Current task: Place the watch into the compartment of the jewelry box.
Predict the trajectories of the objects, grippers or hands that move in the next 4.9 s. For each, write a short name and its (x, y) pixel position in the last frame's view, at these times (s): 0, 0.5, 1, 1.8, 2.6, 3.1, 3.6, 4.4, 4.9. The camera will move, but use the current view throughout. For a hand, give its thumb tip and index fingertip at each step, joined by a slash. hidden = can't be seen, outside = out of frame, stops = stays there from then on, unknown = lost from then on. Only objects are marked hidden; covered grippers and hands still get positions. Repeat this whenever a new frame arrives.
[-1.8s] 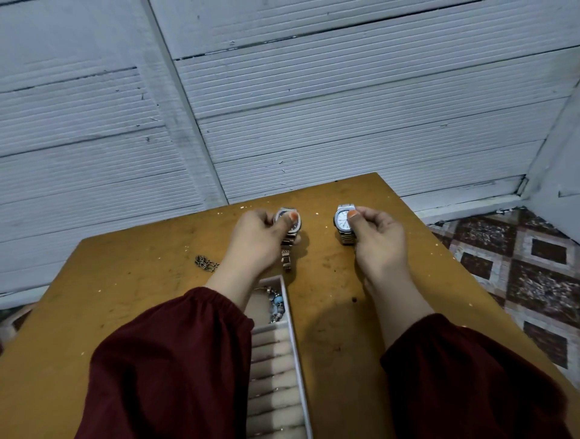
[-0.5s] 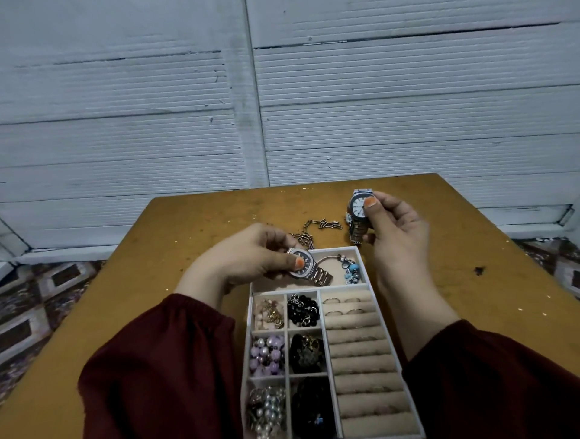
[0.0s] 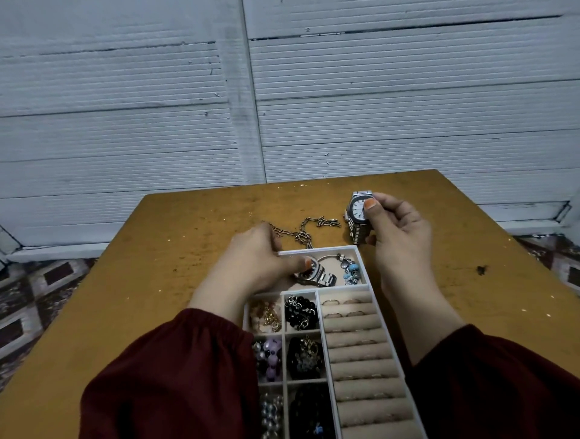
silver watch with dark dial: (309, 270) (318, 247) (298, 260) (304, 265) (301, 257) (302, 266) (299, 242) (303, 271) (303, 267)
silver watch with round white dial: (361, 210) (353, 211) (351, 212) (349, 212) (347, 213) (346, 213) (345, 214) stops
left hand: (311, 260)/(279, 248) (310, 247)/(296, 232) (291, 259)/(289, 246) (293, 262)/(298, 257) (290, 258)/(297, 239) (290, 261)/(300, 255) (287, 241)/(295, 230) (292, 268)/(300, 257) (290, 264)/(299, 258)
right hand: (368, 200)/(370, 195) (359, 201)/(360, 196) (356, 203)/(356, 197) (353, 204)/(353, 199) (352, 205)/(352, 198) (349, 205)/(351, 201) (349, 205)/(350, 200) stops

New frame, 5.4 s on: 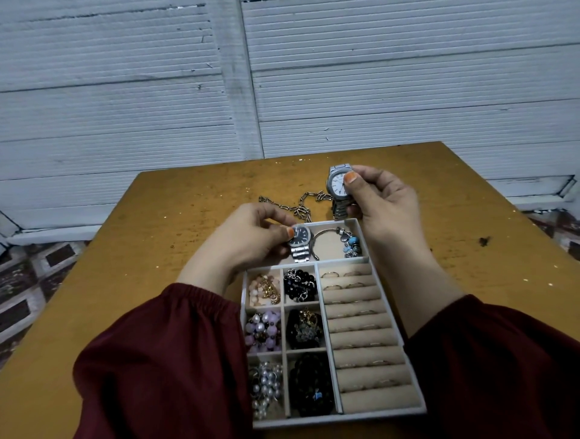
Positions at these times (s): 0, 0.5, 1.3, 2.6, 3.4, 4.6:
silver watch with round white dial: (340, 185) (340, 185) (341, 185) (323, 187) (280, 202) (279, 233)
left hand: (289, 232)/(297, 228) (293, 237)/(289, 230) (300, 244)/(296, 232) (299, 178)/(307, 193) (271, 194)/(273, 201) (268, 228)/(274, 209)
right hand: (345, 175)/(345, 169) (344, 175)/(343, 170) (344, 174)/(344, 170) (327, 179)/(331, 172) (369, 218)/(362, 199) (369, 235)/(378, 211)

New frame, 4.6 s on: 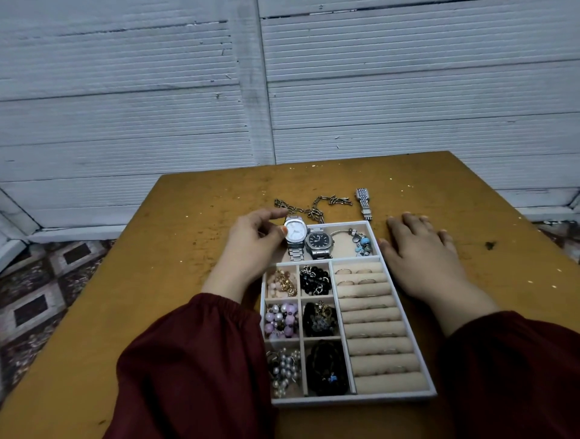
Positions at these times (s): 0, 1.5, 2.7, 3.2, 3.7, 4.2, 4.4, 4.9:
left hand: (285, 228)/(292, 210) (281, 230)/(287, 222) (294, 222)/(287, 235) (288, 219)/(283, 226) (293, 221)/(288, 229) (293, 222)/(289, 228) (295, 220)/(290, 226) (304, 230)/(288, 229)
right hand: (380, 237)/(388, 215) (379, 236)/(388, 215) (379, 235)/(388, 213) (379, 235)/(388, 213) (379, 235)/(388, 213) (377, 214)/(376, 204) (328, 227)/(329, 222) (306, 243)/(314, 219)

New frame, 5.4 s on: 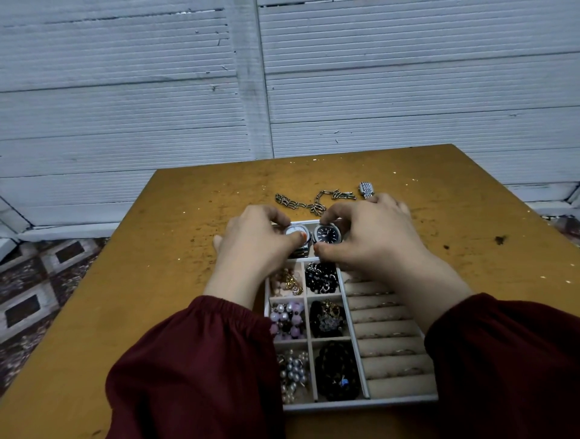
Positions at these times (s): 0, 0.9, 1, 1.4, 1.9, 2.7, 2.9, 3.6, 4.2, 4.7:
metal chain necklace: (315, 204) (315, 204) (315, 204) (315, 204) (315, 204) (315, 204) (315, 204) (324, 197) (325, 197) (329, 188)
left hand: (307, 228)/(292, 224) (305, 229)/(292, 229) (305, 229)/(291, 229) (302, 231)/(290, 229) (289, 213)/(290, 227) (302, 190)/(304, 201) (320, 184)/(327, 185) (314, 203)/(324, 188) (317, 201)/(318, 196) (313, 183)/(311, 186)
right hand: (311, 238)/(319, 213) (309, 233)/(323, 218) (310, 231)/(321, 217) (313, 233)/(324, 213) (314, 233)/(325, 215) (332, 210)/(334, 209) (370, 190)/(364, 186) (353, 191)/(369, 185) (365, 178)/(374, 191) (378, 178)/(379, 188)

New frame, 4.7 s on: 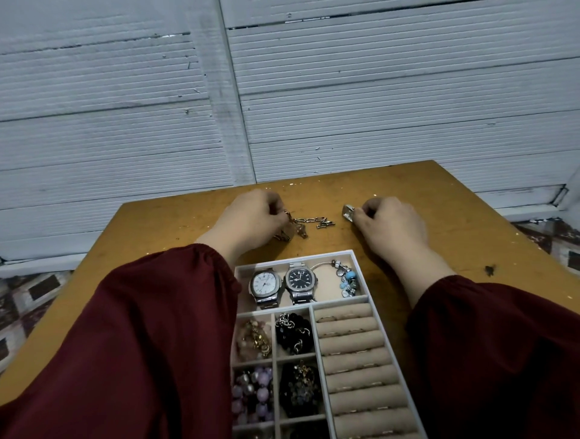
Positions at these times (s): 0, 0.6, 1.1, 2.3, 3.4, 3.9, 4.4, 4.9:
slim silver watch with rectangular face: (349, 213) (352, 214) (352, 218) (230, 242) (229, 277) (231, 283) (236, 282) (236, 286)
metal chain necklace: (300, 225) (297, 225) (302, 226) (182, 282) (160, 290) stops
left hand: (286, 214)/(283, 219) (297, 228)/(285, 217) (287, 233)/(281, 226) (196, 263)/(196, 276) (178, 259)/(187, 262) stops
right hand: (355, 205)/(358, 215) (348, 209)/(356, 204) (352, 217)/(351, 210) (230, 230)/(225, 223) (221, 277)/(227, 260) (225, 278)/(231, 272) (233, 265)/(239, 268) (230, 270)/(242, 270)

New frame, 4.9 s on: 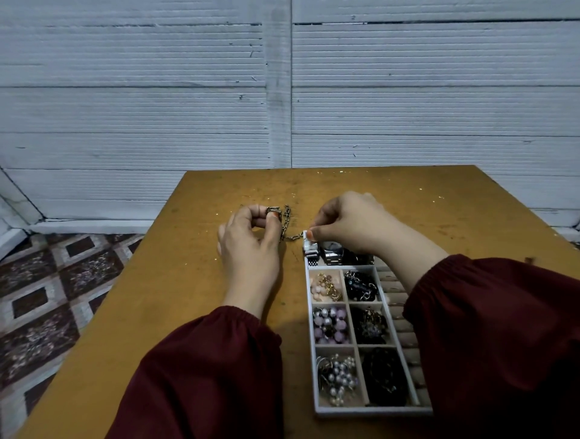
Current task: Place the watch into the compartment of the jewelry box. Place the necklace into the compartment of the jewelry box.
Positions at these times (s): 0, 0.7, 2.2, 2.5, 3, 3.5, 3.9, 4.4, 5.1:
metal chain necklace: (285, 223) (285, 222) (312, 226) (310, 224) (302, 225) (287, 221) (309, 203) (371, 164) (434, 142)
left hand: (269, 211)/(271, 217) (272, 211)/(274, 217) (315, 228)/(306, 227) (304, 224)/(297, 224) (293, 217)/(288, 216) (277, 193)/(271, 191) (305, 162)/(301, 160) (372, 99)/(371, 94) (442, 45)/(441, 40)
right hand: (304, 230)/(312, 233) (305, 253)/(305, 229) (323, 247)/(325, 229) (361, 248)/(353, 232) (360, 253)/(355, 239) (431, 235)/(422, 223) (430, 263)/(428, 236) (432, 263)/(431, 236) (435, 261)/(435, 234)

